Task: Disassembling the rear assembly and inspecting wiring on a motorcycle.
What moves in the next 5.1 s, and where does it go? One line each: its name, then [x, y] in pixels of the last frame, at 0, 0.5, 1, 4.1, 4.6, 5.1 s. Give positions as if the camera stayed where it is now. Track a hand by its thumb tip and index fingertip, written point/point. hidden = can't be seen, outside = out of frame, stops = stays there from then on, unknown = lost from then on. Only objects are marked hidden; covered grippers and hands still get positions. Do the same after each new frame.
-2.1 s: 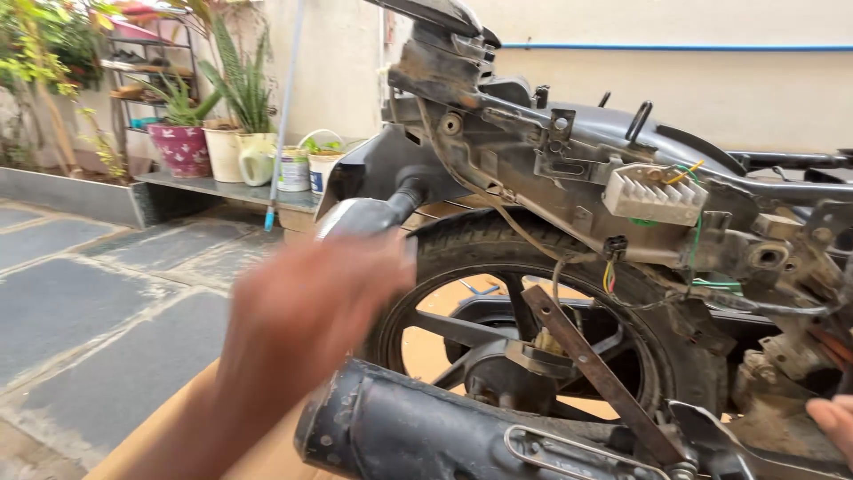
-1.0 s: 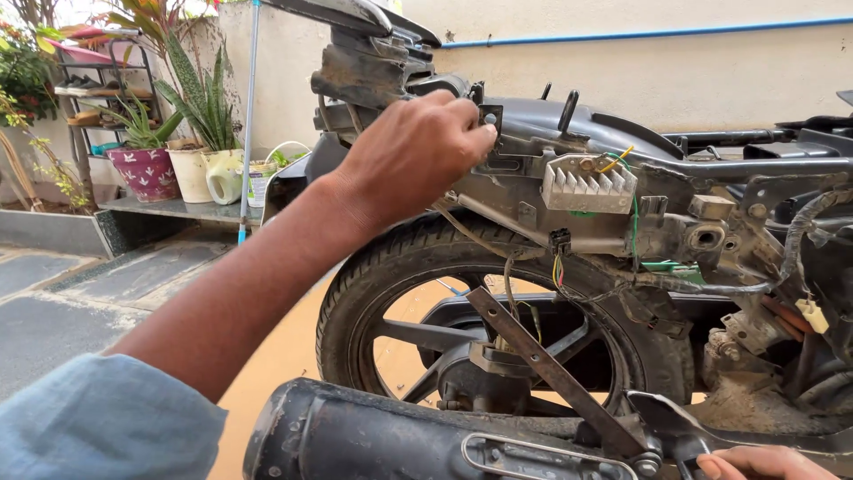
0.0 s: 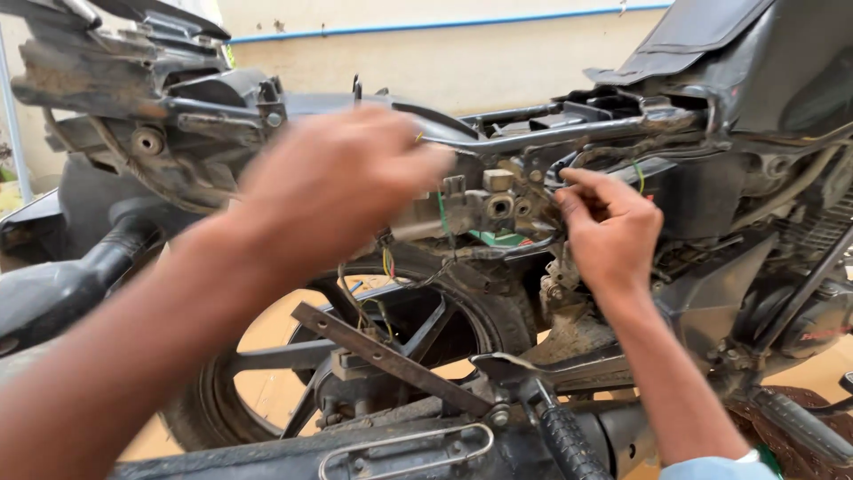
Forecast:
left hand: [415, 166]/[419, 155] [547, 169]/[522, 166] [535, 132]/[509, 132] unknown
right hand: [561, 191]/[566, 168] [631, 323]/[636, 311] [641, 392]/[645, 378] [543, 172]/[552, 162] stops

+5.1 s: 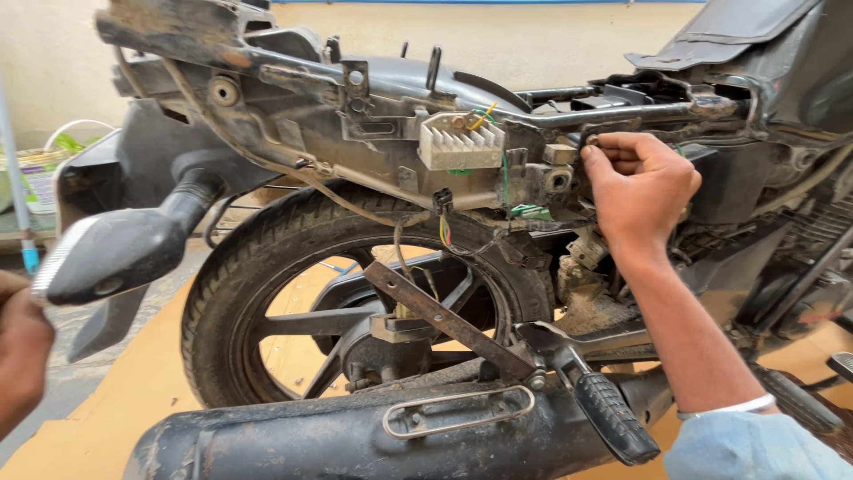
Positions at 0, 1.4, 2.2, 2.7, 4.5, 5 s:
left hand: [43, 310]/[46, 321] [235, 123]/[143, 37] [236, 133]/[190, 69] [202, 127]/[168, 65] [197, 27]/outside unknown
right hand: [590, 144]/[600, 137] [581, 221]/[598, 212] [569, 224]/[580, 216] [568, 229]/[578, 221] [765, 376]/[764, 343] [542, 116]/[536, 93]

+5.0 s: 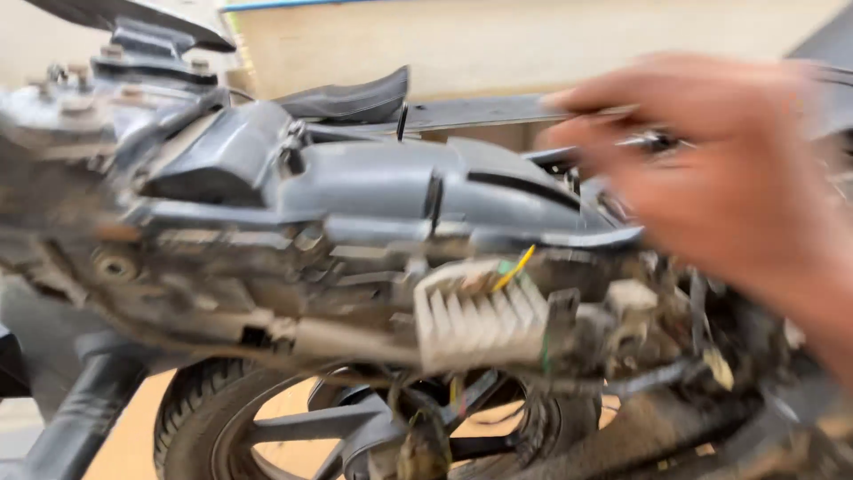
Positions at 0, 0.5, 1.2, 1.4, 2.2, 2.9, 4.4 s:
right hand: [550, 185]/[542, 148] [451, 218]/[408, 122] [465, 234]/[396, 117] [473, 232]/[405, 119] [541, 233]/[499, 162] [348, 195]/[331, 133] [504, 102]/[556, 64]

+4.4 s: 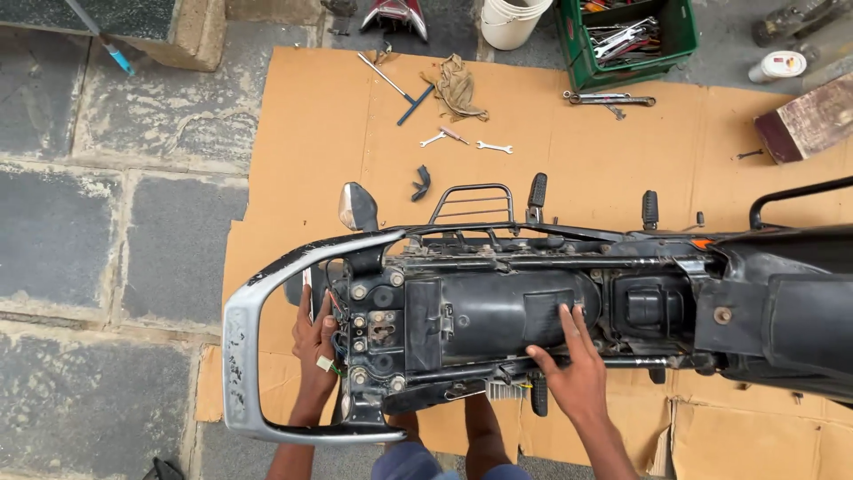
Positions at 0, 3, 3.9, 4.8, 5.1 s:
small dark metal blade tool: hidden hidden hidden [528, 389] [544, 382]
left hand: [330, 317]/[330, 292] outside/[440, 441] [368, 441]/[371, 444] [717, 65]/[711, 65] [751, 190]/[736, 194]
right hand: [532, 350]/[570, 305] [461, 466]/[443, 426] [371, 359]/[378, 355] [511, 385]/[519, 397] [534, 379]/[541, 393]

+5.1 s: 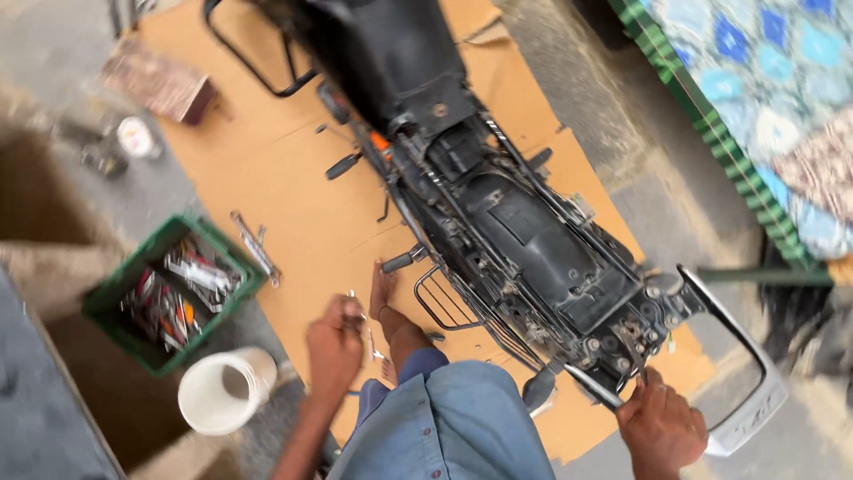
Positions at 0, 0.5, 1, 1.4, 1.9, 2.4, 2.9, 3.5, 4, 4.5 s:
small dark metal blade tool: [638, 365] [641, 456] outside [527, 466] [503, 454] [509, 419] [487, 313] [522, 346] hidden hidden
left hand: [347, 307]/[356, 310] [406, 386]/[405, 370] [433, 300]/[436, 286] [457, 268]/[478, 249] [481, 248]/[494, 248] [458, 228]/[470, 226] [541, 271]/[556, 276] [535, 259]/[554, 264] [531, 259]/[553, 263] [525, 258]/[550, 260]
right hand: [645, 380]/[654, 368] [652, 464]/[656, 452] outside [518, 477]/[521, 469] [496, 456]/[492, 450] [499, 415]/[506, 415] [478, 305]/[488, 314] [523, 333]/[523, 350] [532, 320]/[522, 346] [533, 328]/[522, 345]

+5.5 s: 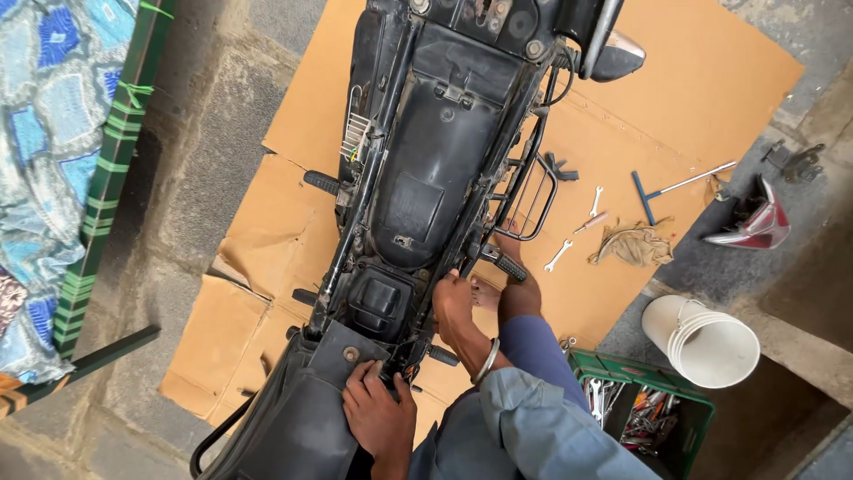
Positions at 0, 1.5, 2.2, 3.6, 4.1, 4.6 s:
left hand: [394, 375]/[375, 367] [434, 360]/[421, 299] [437, 356]/[419, 299] [449, 358]/[414, 301] [449, 353]/[424, 302] [451, 346]/[431, 318]
right hand: [455, 271]/[443, 288] [449, 292]/[455, 302] [461, 276]/[448, 291] [476, 275]/[469, 276] [498, 272]/[491, 276] [479, 342]/[473, 341]

